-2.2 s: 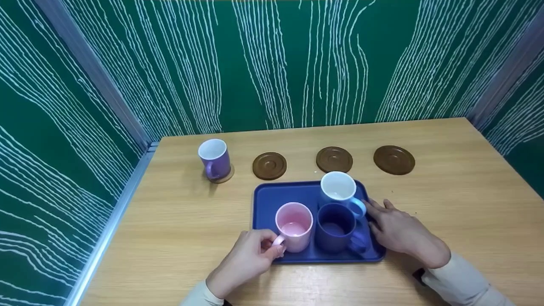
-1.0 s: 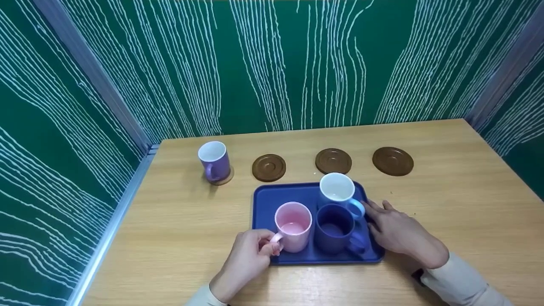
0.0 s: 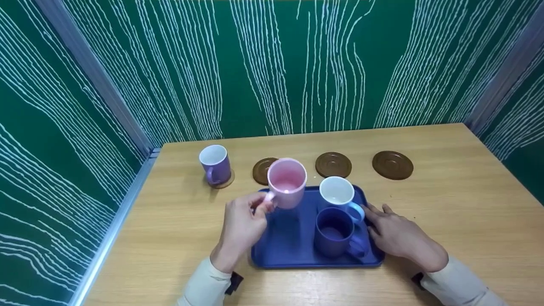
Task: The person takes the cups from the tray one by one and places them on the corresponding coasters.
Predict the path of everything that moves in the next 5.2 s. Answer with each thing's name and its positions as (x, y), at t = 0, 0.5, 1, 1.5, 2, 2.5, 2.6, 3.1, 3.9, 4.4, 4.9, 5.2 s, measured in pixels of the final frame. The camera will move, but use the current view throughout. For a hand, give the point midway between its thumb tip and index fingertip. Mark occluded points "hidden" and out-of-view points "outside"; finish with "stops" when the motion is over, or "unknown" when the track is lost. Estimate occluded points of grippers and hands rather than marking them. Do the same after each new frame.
pink mug: (287, 184) (270, 147) (256, 128) (256, 135) (260, 144) (262, 150) (262, 152) (265, 156) stops
left hand: (282, 200) (270, 165) (264, 146) (266, 151) (269, 161) (272, 165) (272, 166) (276, 169) (281, 170) stops

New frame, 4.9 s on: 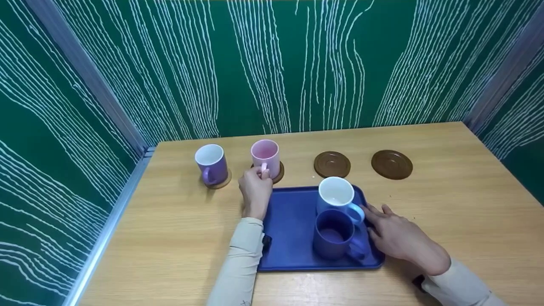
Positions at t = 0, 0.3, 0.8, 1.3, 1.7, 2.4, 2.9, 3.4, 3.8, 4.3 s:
left hand: (279, 173) (279, 172) (279, 168) (274, 162) (275, 158) (285, 155) (285, 176) (276, 197) (274, 203) (279, 213)

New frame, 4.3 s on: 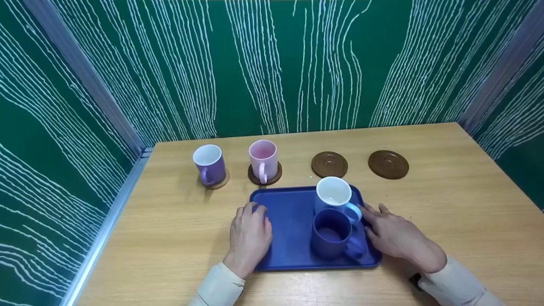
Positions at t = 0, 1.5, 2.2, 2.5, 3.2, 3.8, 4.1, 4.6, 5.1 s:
left hand: (277, 212) (268, 223) stops
right hand: (371, 215) (371, 214) (370, 215) (370, 215) (374, 199) (367, 201) (364, 204) (362, 209) (362, 212)

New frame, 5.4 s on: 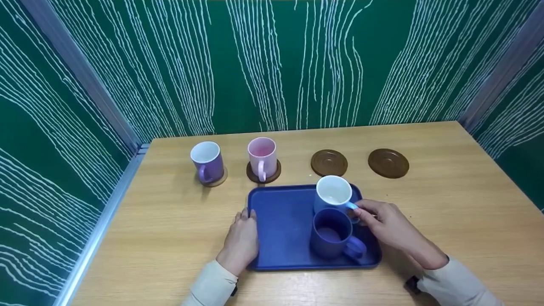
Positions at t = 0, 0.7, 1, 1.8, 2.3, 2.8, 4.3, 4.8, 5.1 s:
light blue mug with white inside: (332, 196) (334, 197) (333, 196) (343, 168) (342, 149) (346, 140) (334, 151) stops
right hand: (362, 211) (365, 214) (365, 215) (370, 181) (365, 161) (365, 153) (348, 162) stops

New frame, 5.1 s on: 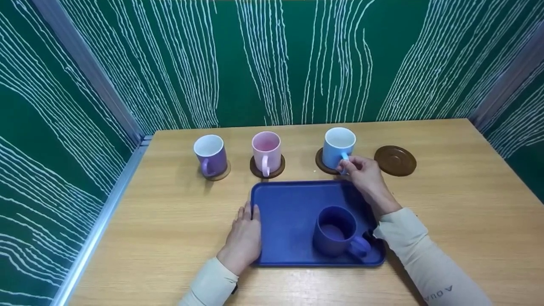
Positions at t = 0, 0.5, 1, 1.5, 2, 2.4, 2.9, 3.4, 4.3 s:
right hand: (351, 161) (351, 162) (349, 160) (347, 160) (349, 160) (367, 149) (388, 140) (395, 167) (372, 240)

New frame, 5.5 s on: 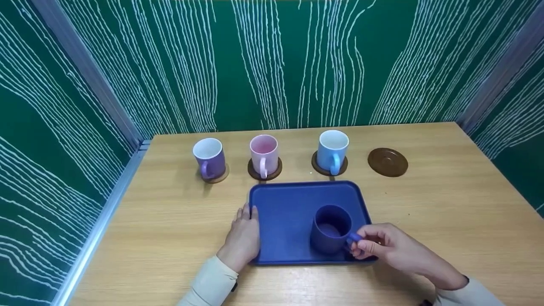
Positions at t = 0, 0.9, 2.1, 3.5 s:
dark blue mug: (331, 229) (333, 216) (392, 126) (398, 146)
right hand: (364, 244) (367, 230) (411, 143) (413, 155)

